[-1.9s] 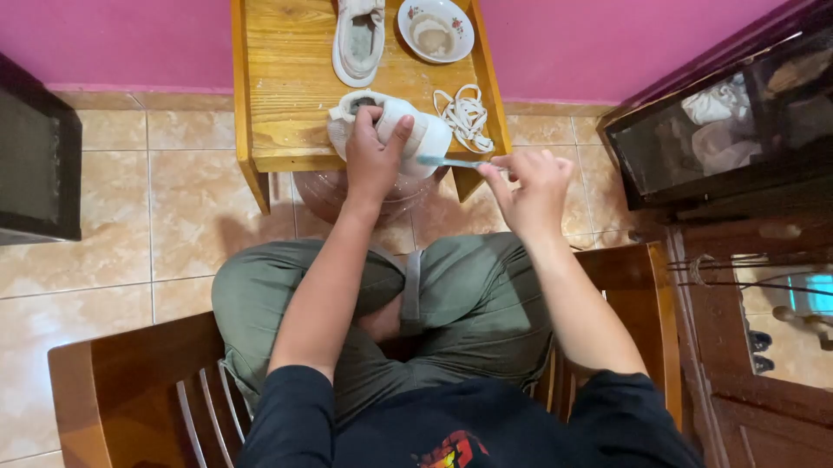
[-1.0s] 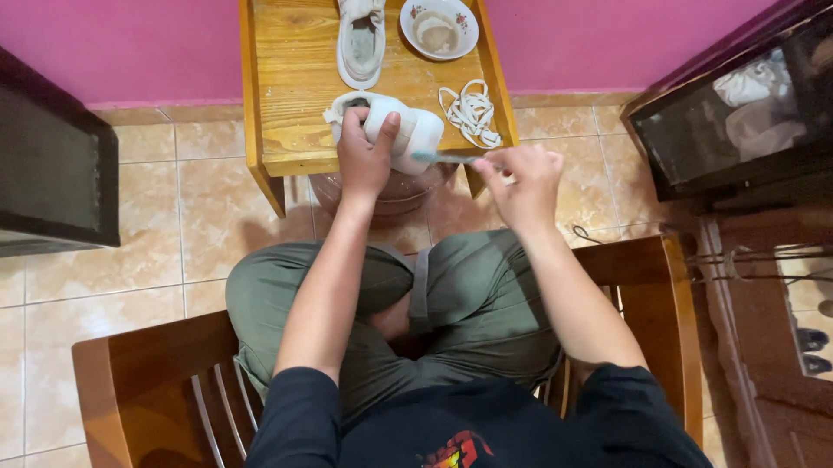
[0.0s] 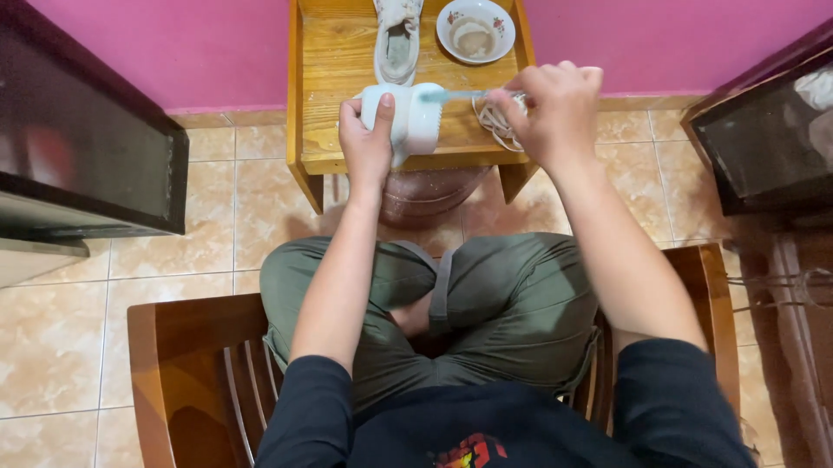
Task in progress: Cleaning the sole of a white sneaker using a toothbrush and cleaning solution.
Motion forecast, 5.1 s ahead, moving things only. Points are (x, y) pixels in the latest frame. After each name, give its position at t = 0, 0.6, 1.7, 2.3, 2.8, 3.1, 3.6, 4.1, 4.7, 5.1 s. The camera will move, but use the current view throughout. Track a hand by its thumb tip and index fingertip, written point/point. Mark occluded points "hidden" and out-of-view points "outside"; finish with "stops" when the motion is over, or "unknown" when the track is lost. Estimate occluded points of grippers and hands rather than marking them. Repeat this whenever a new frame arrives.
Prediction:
teal toothbrush: (471, 95) (459, 117) (466, 95) (461, 108) (454, 115) (476, 90) (472, 101) (460, 118) (482, 88) (467, 106)
right hand: (485, 93)/(510, 97) (464, 116)/(484, 103) (477, 92)/(498, 88) (471, 101)/(492, 99) (468, 114)/(490, 107) (488, 87)/(513, 80) (482, 94)/(509, 95) (474, 117)/(493, 109) (494, 88)/(515, 90) (474, 109)/(493, 114)

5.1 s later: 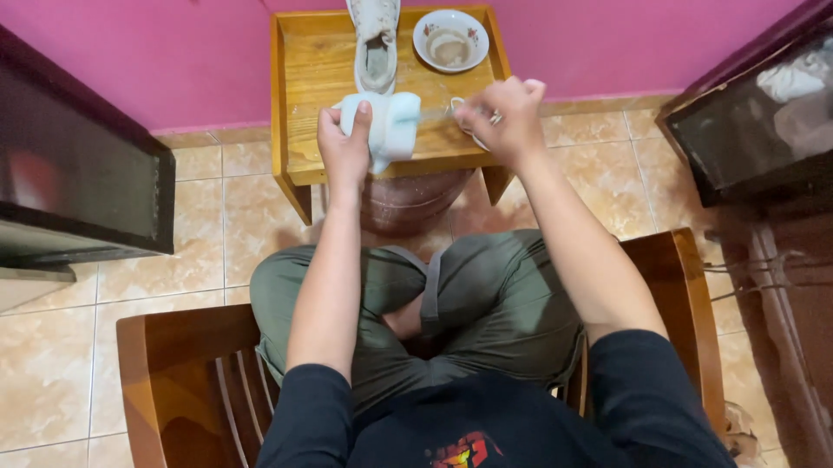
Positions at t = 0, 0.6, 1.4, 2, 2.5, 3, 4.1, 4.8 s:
white sneaker: (380, 127) (380, 131) (386, 135) (373, 135) (357, 131) (376, 115) (416, 124) (403, 151)
teal toothbrush: (448, 113) (451, 96) (430, 129) (440, 105) (404, 147) (462, 105) (484, 116) (463, 143)
left hand: (365, 106)/(351, 122) (365, 105)/(351, 121) (372, 109)/(356, 127) (354, 109)/(341, 126) (328, 104)/(322, 121) (353, 95)/(337, 112) (411, 114)/(400, 102) (394, 140)/(391, 125)
right hand: (454, 116)/(473, 121) (463, 94)/(482, 99) (437, 128)/(466, 122) (446, 106)/(468, 109) (417, 143)/(427, 140) (471, 115)/(470, 119) (486, 105)/(503, 126) (469, 139)/(484, 134)

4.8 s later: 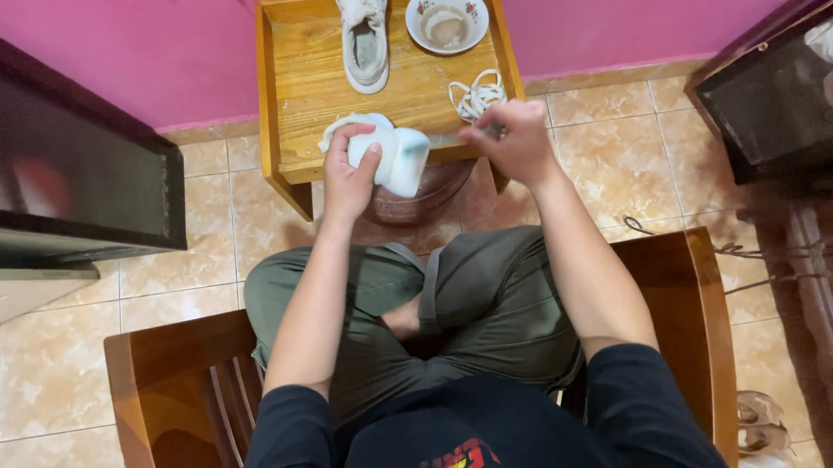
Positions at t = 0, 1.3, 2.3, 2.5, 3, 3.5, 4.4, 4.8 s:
white sneaker: (383, 153) (377, 146) (374, 120) (374, 125) (360, 134) (327, 126) (367, 114) (379, 114)
teal toothbrush: (449, 140) (440, 147) (451, 102) (444, 102) (445, 96) (448, 101) (429, 112) (466, 87)
left hand: (371, 142)/(367, 127) (364, 127)/(365, 116) (358, 108)/(347, 96) (362, 110)/(352, 100) (343, 113)/(334, 100) (292, 100)/(279, 88) (348, 114)/(330, 103) (363, 108)/(340, 91)
right hand: (454, 136)/(471, 129) (446, 146)/(473, 143) (458, 97)/(493, 96) (454, 97)/(489, 100) (449, 94)/(464, 99) (460, 124)/(448, 125) (439, 143)/(434, 131) (476, 101)/(475, 100)

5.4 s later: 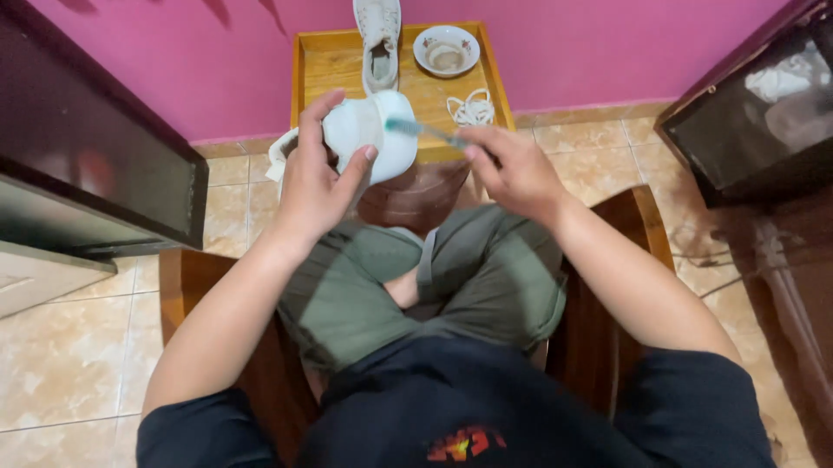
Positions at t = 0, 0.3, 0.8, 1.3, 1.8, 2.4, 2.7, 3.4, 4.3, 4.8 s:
white sneaker: (354, 138) (338, 213) (357, 252) (368, 277) (362, 280) (370, 287) (366, 286) (365, 278) (363, 276) (346, 232)
teal toothbrush: (450, 138) (469, 168) (502, 199) (513, 225) (491, 232) (485, 252) (492, 238) (490, 245) (498, 228) (516, 227)
left hand: (366, 152)/(338, 98) (376, 225)/(356, 166) (402, 275)/(395, 217) (406, 300)/(405, 249) (402, 308)/(403, 253) (408, 316)/(416, 267) (405, 315)/(413, 265) (406, 305)/(414, 256) (402, 302)/(412, 261) (402, 309)/(421, 295)
right hand: (470, 151)/(459, 134) (488, 177)/(478, 162) (521, 207)/(512, 193) (535, 231)/(525, 218) (512, 228)/(507, 222) (509, 245)/(502, 241) (515, 229)/(508, 226) (512, 237)/(507, 233) (520, 220)/(513, 224) (531, 229)/(525, 219)

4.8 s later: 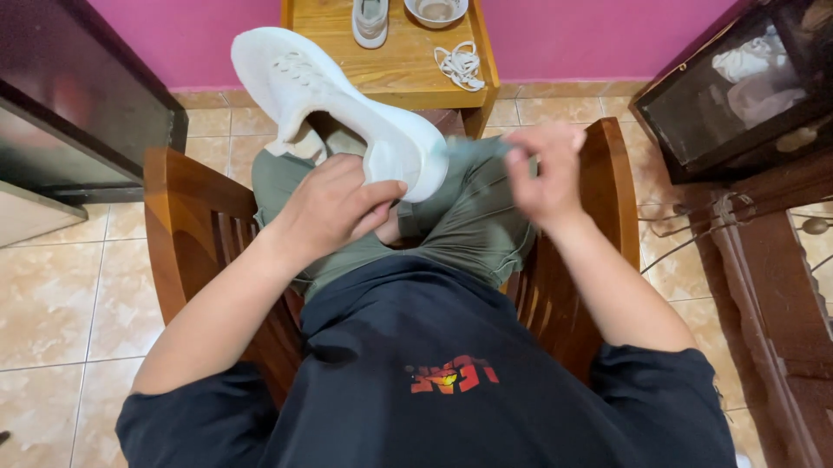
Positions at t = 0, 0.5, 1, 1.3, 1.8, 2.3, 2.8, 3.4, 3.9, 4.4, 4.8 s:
white sneaker: (338, 112) (346, 109) (359, 129) (370, 144) (374, 169) (385, 179) (384, 185) (384, 190) (378, 188) (388, 186) (397, 176)
teal toothbrush: (495, 148) (489, 160) (490, 155) (488, 163) (485, 139) (492, 124) (486, 142) (464, 180) (457, 173) (461, 179) (525, 113)
left hand: (386, 198)/(405, 184) (386, 208)/(399, 211) (401, 214)/(405, 200) (395, 204)/(407, 168) (392, 191)/(390, 136) (380, 180)/(377, 129) (382, 189)/(377, 131) (363, 165)/(349, 113) (367, 160)/(352, 119) (374, 159)/(358, 122) (397, 192)/(373, 131)
right hand: (509, 150)/(503, 140) (501, 157)/(502, 147) (513, 145)/(502, 146) (499, 157)/(497, 147) (495, 139)/(496, 130) (504, 127)/(501, 125) (493, 144)/(493, 135) (475, 178)/(476, 169) (475, 165)/(476, 158) (473, 168)/(468, 158) (535, 123)/(534, 115)

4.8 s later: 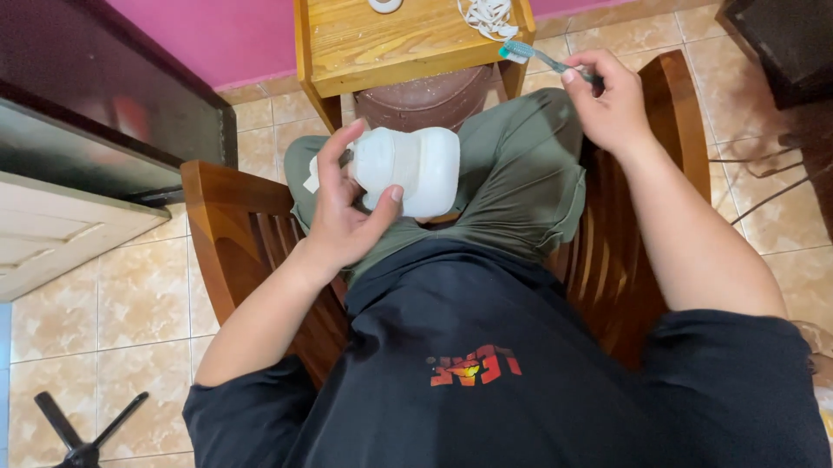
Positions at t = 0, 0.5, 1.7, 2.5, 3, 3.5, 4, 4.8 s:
white sneaker: (394, 173) (383, 153) (387, 169) (357, 145) (327, 131) (323, 128) (320, 123) (332, 132)
teal toothbrush: (554, 65) (531, 91) (474, 158) (390, 121) (321, 139) (326, 139) (321, 139) (427, 98)
left hand: (397, 189)/(362, 128) (385, 181)/(360, 126) (395, 204)/(393, 144) (390, 164)/(378, 122) (314, 129)/(342, 133) (321, 134)/(348, 135) (323, 137)/(347, 136) (292, 140)/(293, 125)
right hand: (567, 75)/(566, 65) (545, 98)/(544, 92) (490, 155)/(481, 144) (439, 155)/(429, 135) (376, 240)/(371, 219) outside/(459, 433) (361, 247)/(350, 225) (433, 146)/(438, 135)

